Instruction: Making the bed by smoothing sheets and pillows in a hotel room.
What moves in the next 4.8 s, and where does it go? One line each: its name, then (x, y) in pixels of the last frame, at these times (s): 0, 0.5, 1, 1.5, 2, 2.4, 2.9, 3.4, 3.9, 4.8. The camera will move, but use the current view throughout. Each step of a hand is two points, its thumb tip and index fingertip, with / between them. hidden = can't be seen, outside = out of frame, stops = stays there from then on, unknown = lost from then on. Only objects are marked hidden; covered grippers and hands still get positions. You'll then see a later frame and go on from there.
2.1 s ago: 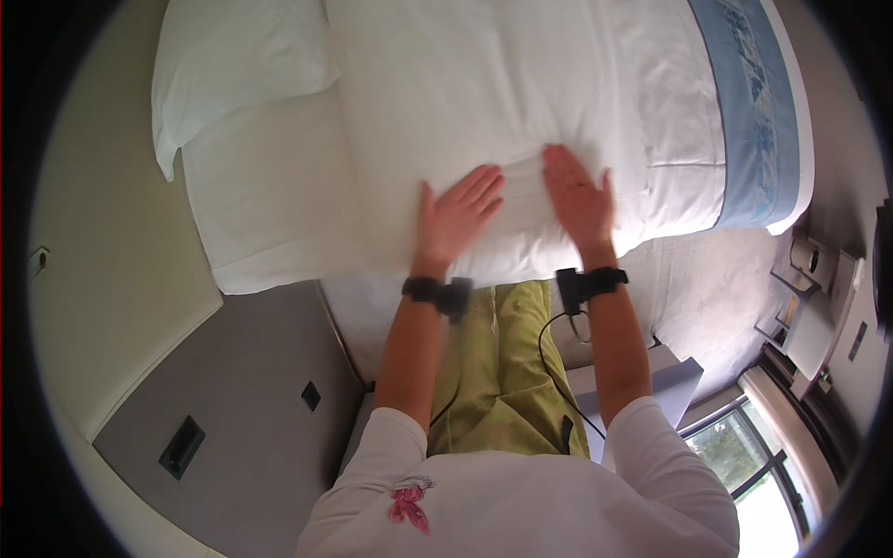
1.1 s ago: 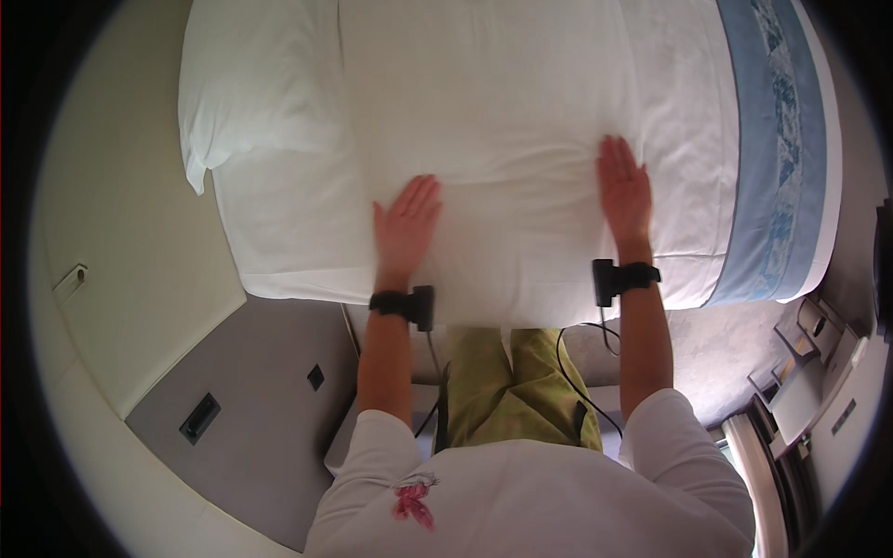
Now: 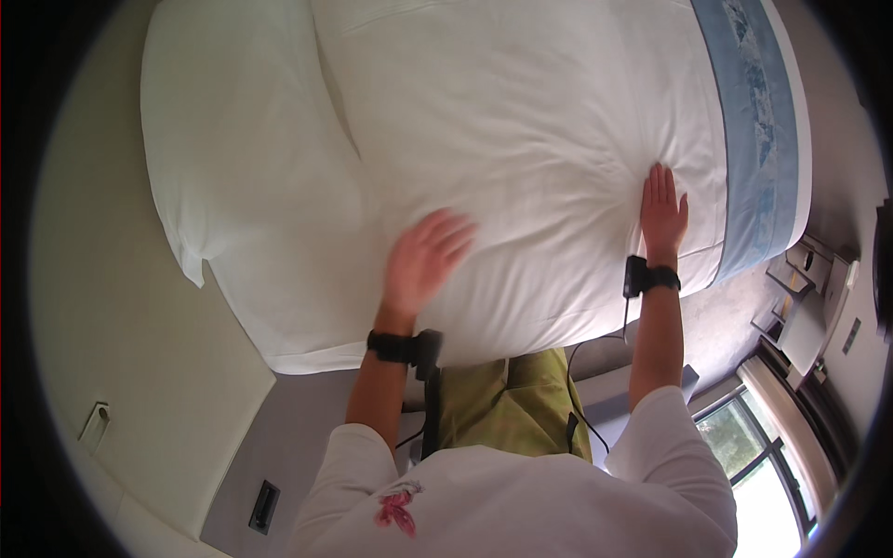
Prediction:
white duvet: (530, 139) (543, 88) (548, 78) (526, 79) (570, 58) (554, 87) (566, 163) (545, 235) (512, 189) (445, 301)
left hand: (414, 228)/(455, 209) (541, 117)/(584, 131) (389, 99)/(444, 81) (318, 99)/(354, 77) (389, 34)/(433, 24) (335, 69)/(370, 50) (367, 249)/(368, 233) (446, 343)/(438, 327) (407, 357)/(414, 349) (311, 365)/(302, 361)
right hand: (684, 191)/(667, 167) (680, 209)/(669, 185) (509, 105)/(474, 96) (710, 105)/(696, 85) (519, 24)/(497, 14) (648, 84)/(640, 69) (660, 241)/(644, 237) (651, 295)/(641, 296) (644, 286)/(633, 282) (391, 386)/(387, 383)

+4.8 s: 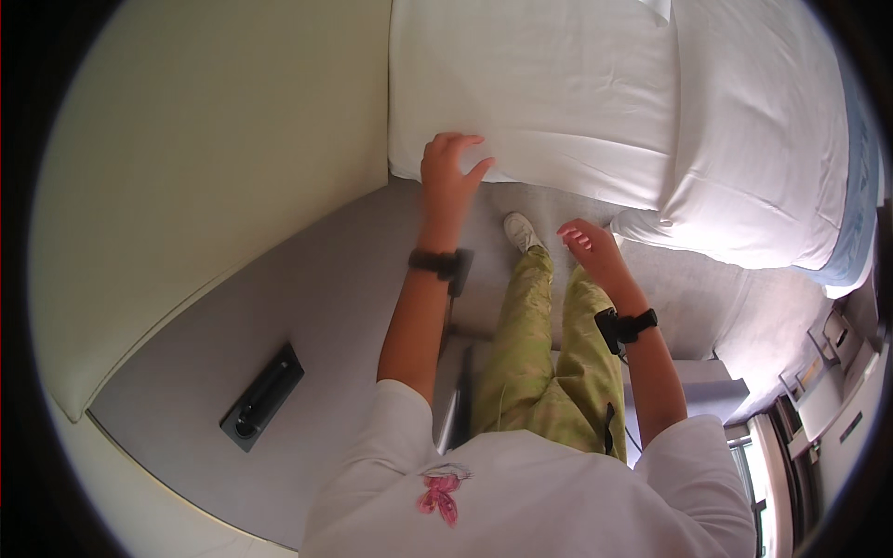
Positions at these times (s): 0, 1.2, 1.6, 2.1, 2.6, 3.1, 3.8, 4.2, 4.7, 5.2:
white bed sheet: (530, 91) (532, 114) (526, 113) (527, 129) (530, 123) (540, 55) stops
left hand: (486, 159)/(478, 146) (437, 191)/(433, 183) (438, 180)/(433, 175) (443, 183)/(439, 184) (514, 165)/(511, 156) (464, 179)/(466, 179) (434, 229)/(429, 217) (413, 264)/(418, 256) (424, 204)/(429, 195) (405, 225)/(412, 216)
right hand: (574, 238)/(567, 233) (567, 205)/(555, 189) (605, 226)/(600, 218) (593, 188)/(584, 181) (586, 173)/(576, 169) (587, 203)/(576, 195) (503, 43)/(479, 32) (456, 203)/(440, 203) (460, 136)/(443, 141) (442, 191)/(433, 195)

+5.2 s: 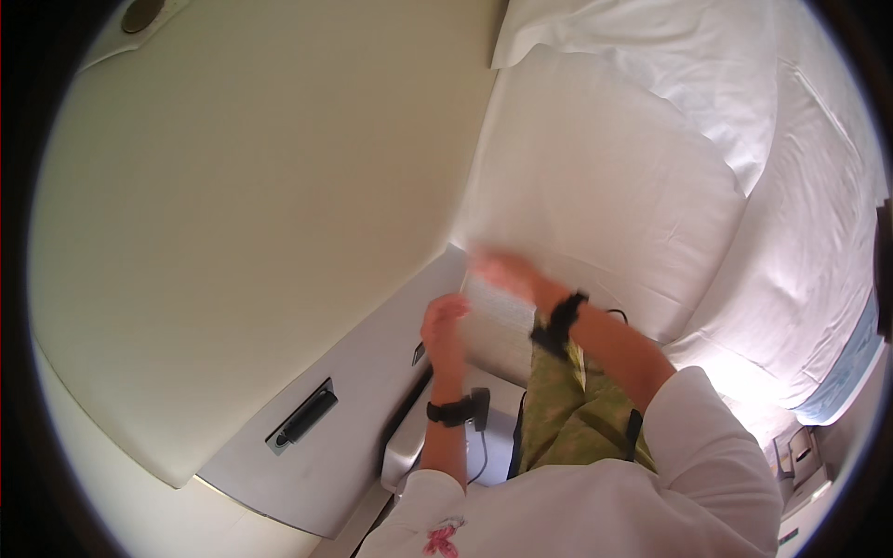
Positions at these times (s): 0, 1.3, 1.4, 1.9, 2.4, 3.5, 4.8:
white pillow: (670, 49) (670, 49) (670, 49) (670, 49) (670, 49) outside outside
left hand: (452, 306)/(459, 299) (498, 245)/(505, 238) (532, 220)/(537, 209) (618, 113)/(638, 99) (598, 289)/(591, 309) (489, 64)/(496, 68) (521, 120)/(508, 120)
right hand: (487, 266)/(478, 263) (525, 293)/(511, 294) (562, 323)/(552, 321) (672, 261)/(654, 244) (760, 190)/(743, 175) (766, 206)/(768, 212) (733, 213)/(728, 218)

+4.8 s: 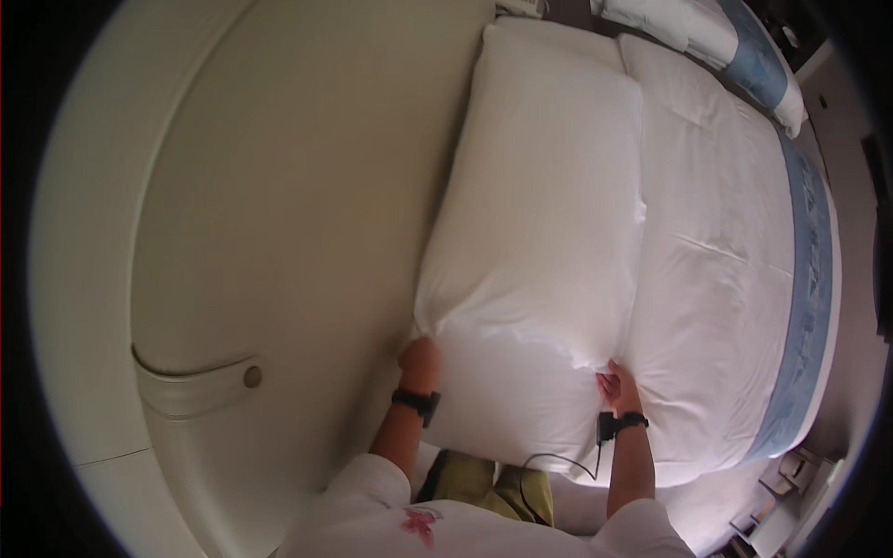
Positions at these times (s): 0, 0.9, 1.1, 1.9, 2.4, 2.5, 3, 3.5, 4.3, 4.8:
white pillow: (537, 195) (554, 195) (566, 189) (567, 209) stops
left hand: (434, 338)/(425, 337) (506, 189)/(509, 172) (596, 177)/(616, 192) (556, 333)/(560, 309) (600, 452)/(600, 453) (584, 466)/(580, 468) (595, 267)/(597, 252) (568, 405)/(569, 417) (641, 444)/(641, 449) (717, 413)/(719, 407)
right hand: (612, 364)/(610, 367) (609, 360)/(604, 368) (610, 361)/(603, 370) (596, 348)/(586, 348) (622, 493)/(616, 486) (630, 503)/(626, 497) (613, 501)/(607, 498) (614, 469)/(604, 468) (618, 492)/(613, 488) outside/(604, 557)

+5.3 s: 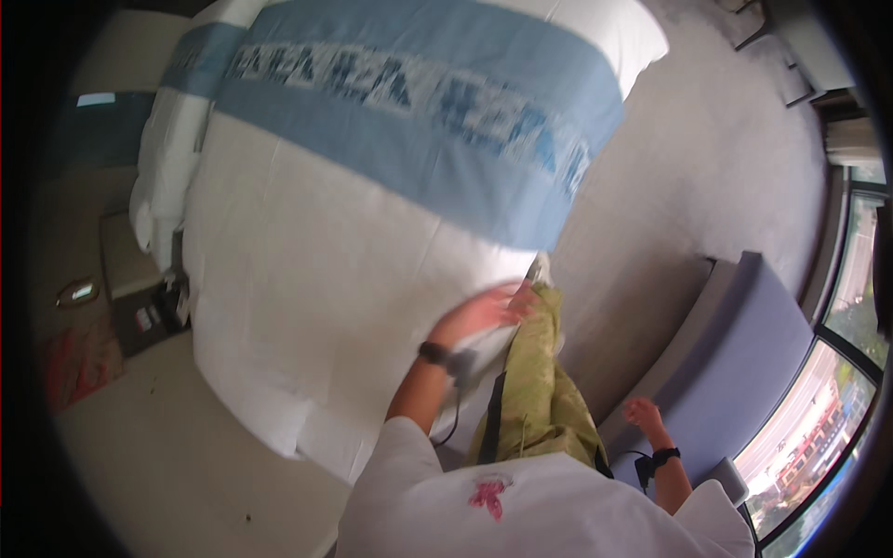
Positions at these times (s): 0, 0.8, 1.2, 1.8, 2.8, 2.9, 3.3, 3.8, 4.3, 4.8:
left hand: (486, 296)/(506, 284) (470, 69)/(479, 67) (635, 69)/(637, 72) outside (606, 5)/(610, 11) outside outside outside outside outside
right hand: (631, 406)/(624, 404) (694, 326)/(686, 328) (747, 217)/(740, 219) (746, 123)/(742, 130) (729, 7)/(729, 12) outside outside outside outside outside

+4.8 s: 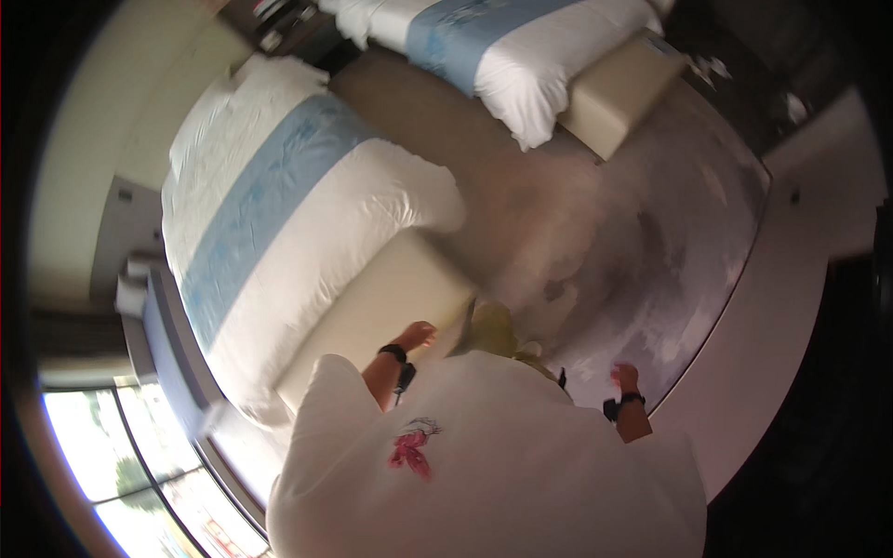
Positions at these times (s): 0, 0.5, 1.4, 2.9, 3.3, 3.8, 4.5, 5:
white duvet: (307, 251) (307, 251) (307, 251) (372, 194) (397, 153) stops
white duvet: (537, 63) (537, 63) (537, 63) (537, 63) (537, 63) (519, 63) (525, 56) (524, 73)
left hand: (432, 330)/(435, 333) (432, 273)/(437, 276) (492, 228)/(493, 233) (405, 163)/(409, 166) (492, 188)/(496, 191) (495, 138)/(499, 147) (492, 122)/(500, 129) (498, 154)/(500, 161)
right hand: (607, 375)/(610, 374) (562, 209)/(562, 216) (461, 191)/(459, 191) (491, 197)/(495, 203) (557, 175)/(563, 174) (559, 138)/(546, 145) (558, 152)/(551, 163) (532, 167)/(531, 178)

